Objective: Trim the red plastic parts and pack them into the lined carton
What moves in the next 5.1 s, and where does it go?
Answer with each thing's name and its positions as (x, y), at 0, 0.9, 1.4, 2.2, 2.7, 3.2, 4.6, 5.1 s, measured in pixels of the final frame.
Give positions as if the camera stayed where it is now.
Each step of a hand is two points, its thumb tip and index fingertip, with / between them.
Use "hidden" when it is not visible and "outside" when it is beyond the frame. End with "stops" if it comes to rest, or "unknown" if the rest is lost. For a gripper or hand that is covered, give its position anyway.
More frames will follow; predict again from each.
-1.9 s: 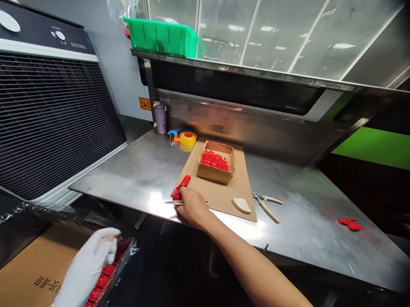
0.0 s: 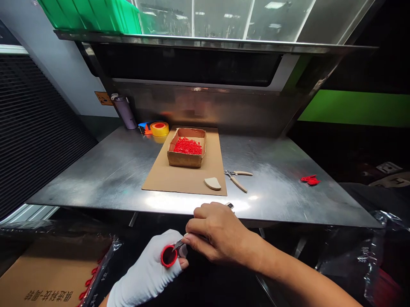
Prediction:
red plastic tubular part: (169, 255) (175, 246) (170, 242) (168, 238) (166, 236) (173, 238) (177, 240) (166, 237)
metal trimming knife: (181, 243) (188, 227) (186, 231) (182, 234) (182, 227) (193, 225) (199, 217) (200, 219)
left hand: (190, 258)/(182, 260) (189, 248)/(191, 240) (180, 243)/(178, 247) (178, 236)/(178, 236) (177, 234)/(177, 233) (183, 237)/(188, 235) (185, 243)/(190, 239) (158, 222)/(169, 207)
right hand: (185, 240)/(195, 239) (179, 240)/(184, 245) (193, 227)/(194, 234) (188, 233)/(193, 240) (187, 226)/(190, 234) (179, 242)/(182, 229) (181, 227)/(191, 227) (184, 222)/(190, 230)

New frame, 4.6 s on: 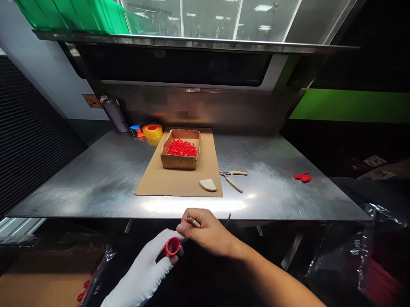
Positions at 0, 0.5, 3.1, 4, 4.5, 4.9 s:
red plastic tubular part: (172, 247) (159, 245) (159, 247) (159, 246) (159, 246) (155, 246)
metal trimming knife: (193, 222) (195, 224) (174, 247) (175, 249) (175, 248) (196, 187)
off-white wedge-shaped pad: (208, 184) (208, 184) (161, 234) (164, 235) (164, 233) (197, 185)
left hand: (180, 250)/(185, 245) (150, 230)/(162, 213) (167, 235)/(163, 229) unknown
right hand: (175, 234)/(185, 234) (178, 228)/(185, 236) (161, 252)/(160, 253) (164, 251)/(162, 252) (163, 252)/(161, 253) (195, 192)/(194, 187)

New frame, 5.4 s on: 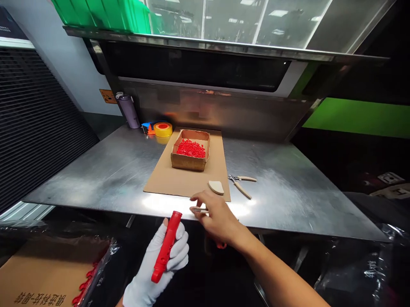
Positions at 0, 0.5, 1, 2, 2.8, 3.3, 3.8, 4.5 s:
red plastic tubular part: (167, 246) (174, 257) (183, 240) (185, 247) (185, 248) (184, 248) (179, 288) (170, 268)
metal trimming knife: (199, 210) (206, 209) (206, 227) (203, 224) (205, 228) (207, 228) (214, 225) (202, 223)
left hand: (172, 219)/(179, 241) (177, 228)/(187, 251) (188, 245)/(188, 243) (188, 251)/(194, 245) (189, 252)/(190, 253) (190, 255)/(189, 258) (180, 285)/(185, 279) (160, 241)/(180, 254)
right hand: (197, 211)/(192, 199) (193, 209)/(190, 216) (190, 231)/(187, 235) (184, 232)/(193, 239) (186, 239)/(191, 240) (189, 237)/(191, 240) (195, 230)/(193, 233) (185, 232)/(184, 237)

